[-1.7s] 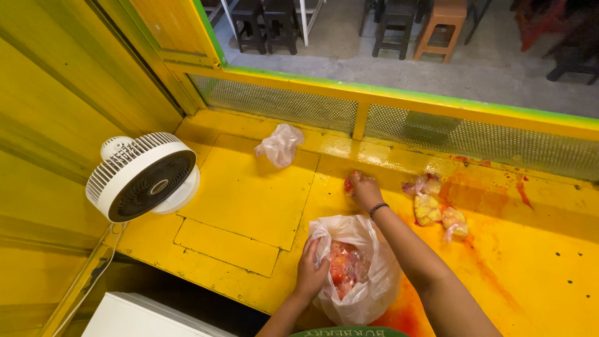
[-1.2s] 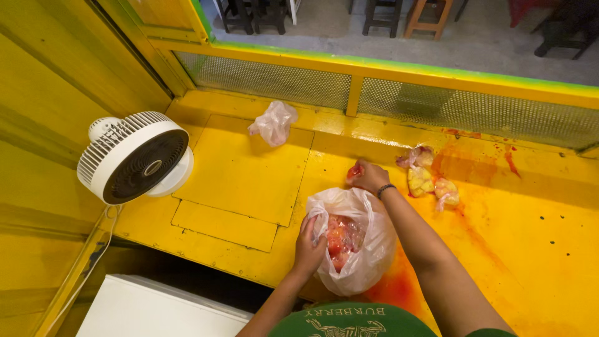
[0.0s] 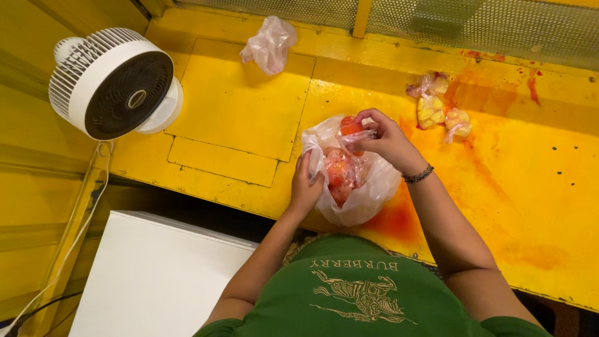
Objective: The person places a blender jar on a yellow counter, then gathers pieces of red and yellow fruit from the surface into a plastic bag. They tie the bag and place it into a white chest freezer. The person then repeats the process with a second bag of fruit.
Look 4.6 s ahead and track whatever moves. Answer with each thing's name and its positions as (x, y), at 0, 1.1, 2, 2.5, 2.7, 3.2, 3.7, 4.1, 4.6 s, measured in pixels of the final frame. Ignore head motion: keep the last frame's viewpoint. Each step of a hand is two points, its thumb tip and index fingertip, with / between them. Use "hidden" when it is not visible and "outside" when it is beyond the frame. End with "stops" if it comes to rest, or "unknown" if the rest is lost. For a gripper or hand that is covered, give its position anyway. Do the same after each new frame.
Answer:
small packet of red fruit: (353, 133) (339, 163) (343, 163) (343, 163) (343, 163) (343, 163) (343, 163) hidden hidden
left hand: (320, 174)/(310, 150) (318, 176)/(312, 152) (327, 185)/(319, 173) (335, 192)/(326, 178) (332, 187)/(323, 185) (335, 195)/(332, 191) (325, 182)/(323, 177) (320, 165)/(321, 159) (361, 196)/(355, 182)
right hand: (356, 145)/(356, 124) (352, 167)/(355, 144) (373, 164)/(380, 147) (369, 172)/(375, 159) (373, 167)/(380, 162) (391, 162)/(398, 159) (402, 164)/(411, 161) (401, 172)/(409, 167) (347, 206)/(357, 155)

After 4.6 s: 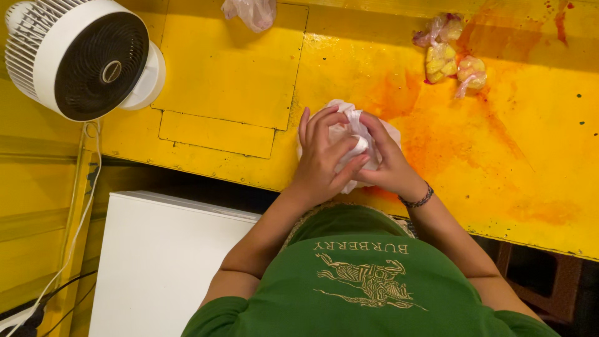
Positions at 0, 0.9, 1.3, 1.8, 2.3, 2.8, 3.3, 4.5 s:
left hand: (364, 160)/(357, 145) (349, 163)/(351, 147) (344, 162)/(354, 149) (340, 153)/(340, 151) (338, 140)/(344, 151) (335, 132)/(344, 134) (320, 112)/(324, 117) (333, 124)/(328, 113)
right hand: (349, 171)/(358, 115) (356, 147)/(350, 133) (358, 153)/(352, 158) (358, 162)/(347, 155) (352, 154)/(346, 154) (347, 161)/(342, 153) (360, 180)/(353, 175) (364, 165)/(360, 161)

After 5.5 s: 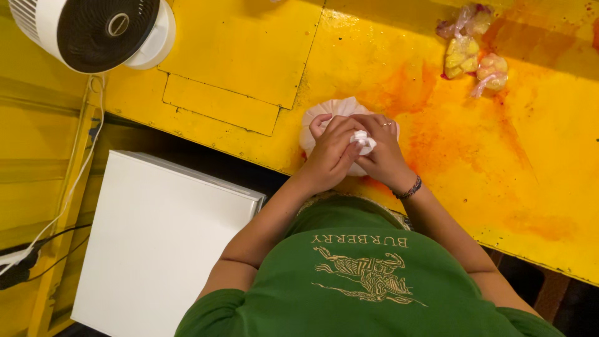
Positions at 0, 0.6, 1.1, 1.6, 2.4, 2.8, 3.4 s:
white plastic bag of red fruit: (347, 134) (355, 153) (351, 180) (317, 249) (270, 322) (268, 336) outside
white chest freezer lid: (159, 248) (159, 248) (159, 248) (159, 248) (159, 248) (159, 248) outside
left hand: (361, 144)/(365, 142) (366, 160)/(364, 154) (364, 191)/(350, 164) (311, 251)/(294, 237) (281, 312)/(254, 296) (276, 313)/(260, 290) (269, 335)/(251, 311)
right hand: (349, 151)/(349, 126) (352, 160)/(347, 151) (346, 188)/(334, 173) (309, 246)/(302, 243) (269, 310)/(282, 310) (270, 327)/(275, 327) outside

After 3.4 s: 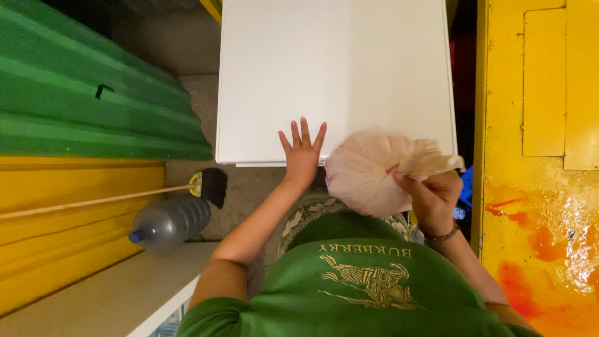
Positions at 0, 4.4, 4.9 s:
white plastic bag of red fruit: (376, 173) (318, 160) (319, 147)
right hand: (398, 175)/(401, 175) (334, 182)/(337, 169) (333, 176)/(337, 162)

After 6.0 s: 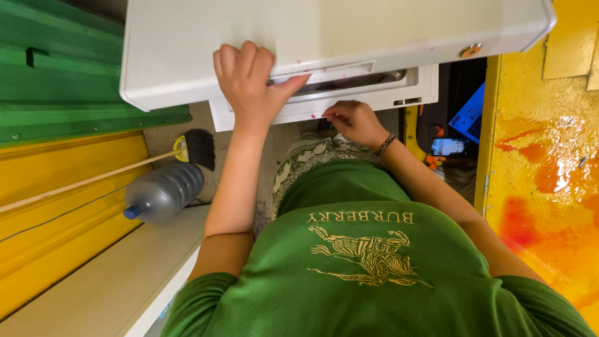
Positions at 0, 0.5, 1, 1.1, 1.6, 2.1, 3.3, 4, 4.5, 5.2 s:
white chest freezer lid: (328, 42) (338, 41) (323, 38) (322, 37) (337, 20) hidden hidden hidden hidden hidden
left hand: (308, 69)/(269, 64) (318, 92)/(296, 84) (310, 117)/(310, 109) (311, 117)/(309, 109) (337, 104)/(319, 102) (395, 48)/(373, 55) outside outside outside outside
right hand: (332, 119)/(326, 115) (332, 123)/(323, 113) (332, 129)/(327, 122) (333, 128)/(330, 121) (347, 117)/(344, 113) (388, 74)/(383, 68) outside outside outside outside

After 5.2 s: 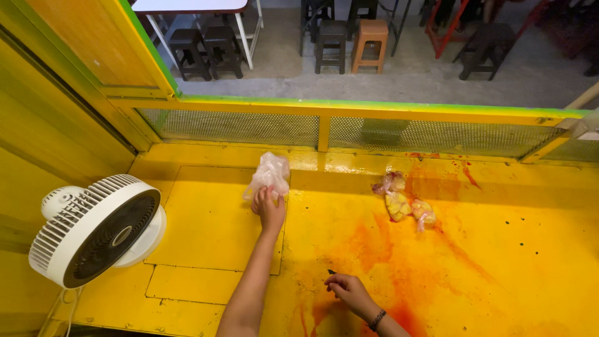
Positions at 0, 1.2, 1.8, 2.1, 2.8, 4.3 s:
empty crumpled plastic bag: (270, 177) (369, 248) (361, 252) (357, 261) (358, 271) (362, 296)
left hand: (282, 195)/(272, 186) (356, 270)/(330, 238) (309, 240)/(312, 240) (349, 268)/(332, 252) (347, 294)/(318, 260) (346, 278)/(350, 265)
right hand: (331, 284)/(326, 284) (390, 268)/(385, 261) (400, 268)/(397, 266) (373, 282)/(388, 258) (399, 281)/(398, 274) (367, 299)/(370, 275)

